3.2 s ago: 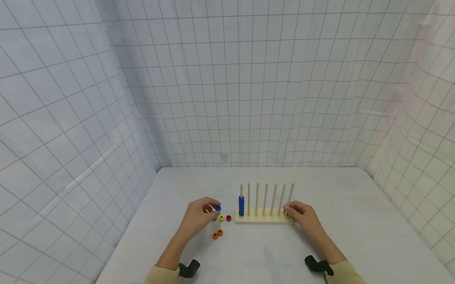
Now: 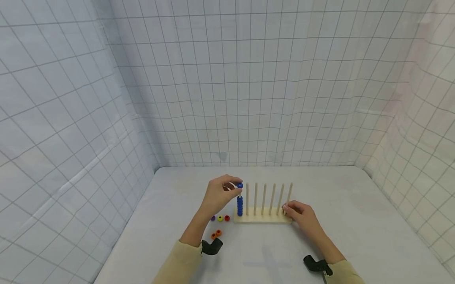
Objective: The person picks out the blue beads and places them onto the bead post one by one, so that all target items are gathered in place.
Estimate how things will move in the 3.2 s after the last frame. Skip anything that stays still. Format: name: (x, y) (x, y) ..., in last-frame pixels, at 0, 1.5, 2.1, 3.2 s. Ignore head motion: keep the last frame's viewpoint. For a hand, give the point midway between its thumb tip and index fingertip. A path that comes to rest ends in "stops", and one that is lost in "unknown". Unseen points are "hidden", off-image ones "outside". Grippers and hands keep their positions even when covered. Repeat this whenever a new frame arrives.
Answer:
blue bead: (240, 185) (241, 189) (240, 193) (241, 195)
left hand: (235, 186) (234, 189) (234, 192) (233, 195)

